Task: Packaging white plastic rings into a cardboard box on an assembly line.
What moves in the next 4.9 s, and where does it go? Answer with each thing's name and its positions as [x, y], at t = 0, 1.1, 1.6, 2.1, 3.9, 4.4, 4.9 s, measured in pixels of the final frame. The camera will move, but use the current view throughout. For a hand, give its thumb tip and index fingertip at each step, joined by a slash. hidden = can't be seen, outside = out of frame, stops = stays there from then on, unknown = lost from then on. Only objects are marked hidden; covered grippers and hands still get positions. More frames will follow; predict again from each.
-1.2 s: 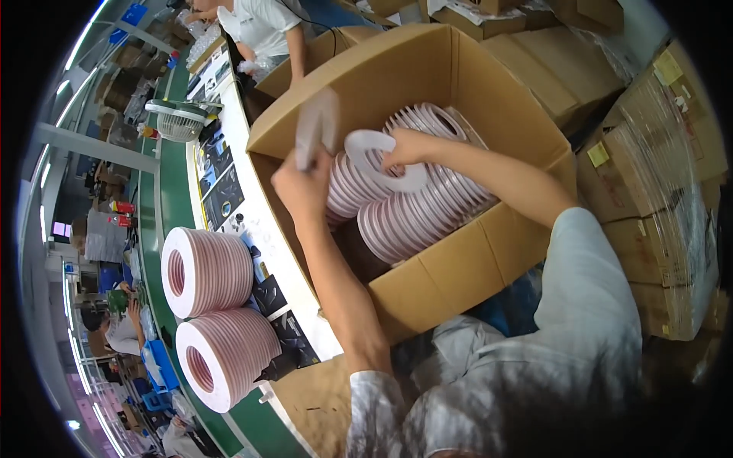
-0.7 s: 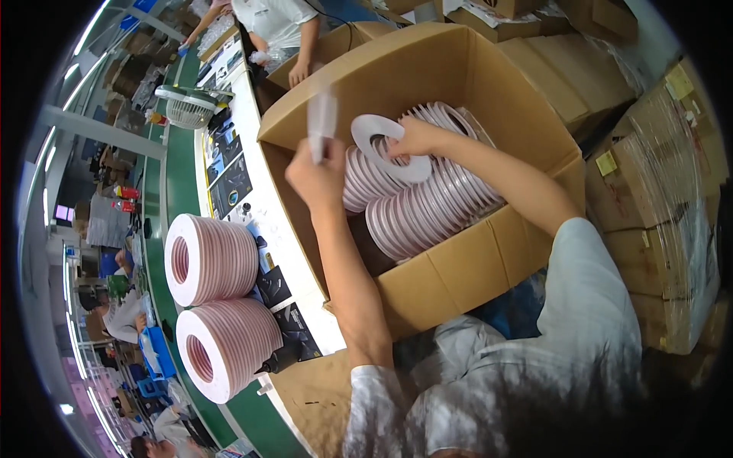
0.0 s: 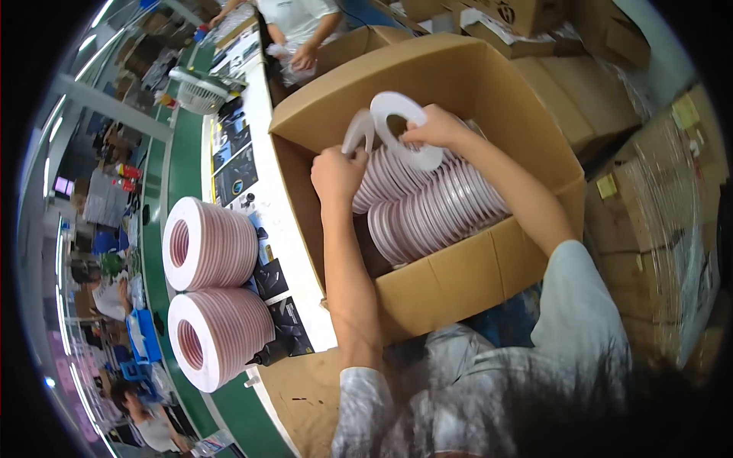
white plastic ring: [407, 131] [282, 111] [172, 244] [186, 228] [177, 243] stops
white plastic ring: hidden hidden hidden hidden hidden [480, 129] [390, 128]
left hand: [360, 150]/[346, 156] [301, 137]/[346, 114] [371, 131]/[350, 115] [378, 132]/[358, 114] [414, 170]/[406, 168] [401, 184]/[393, 183] [418, 151]/[414, 146]
right hand: [404, 134]/[411, 135] [326, 160]/[320, 132] [214, 252]/[191, 231] [219, 258]/[207, 229] [478, 132]/[486, 124] [463, 118]/[467, 126] [394, 101]/[394, 101]

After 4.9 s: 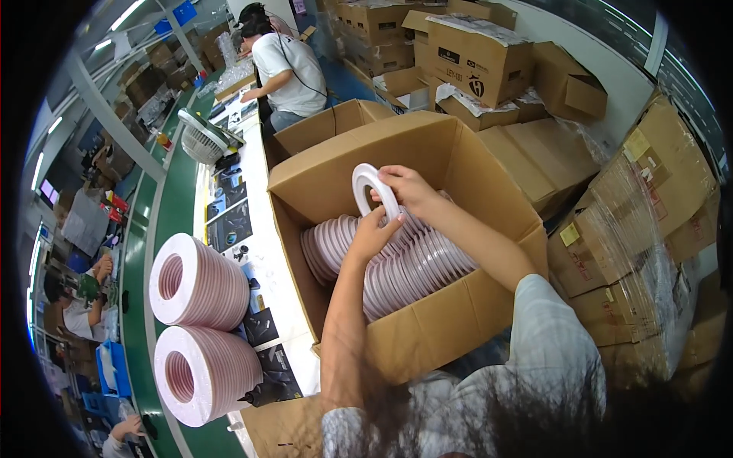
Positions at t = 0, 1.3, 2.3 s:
left hand: [399, 216]/[395, 212] [349, 215]/[337, 220] [343, 217]/[335, 219]
right hand: [381, 172]/[379, 172] [381, 199]/[384, 190] [388, 197]/[391, 193]

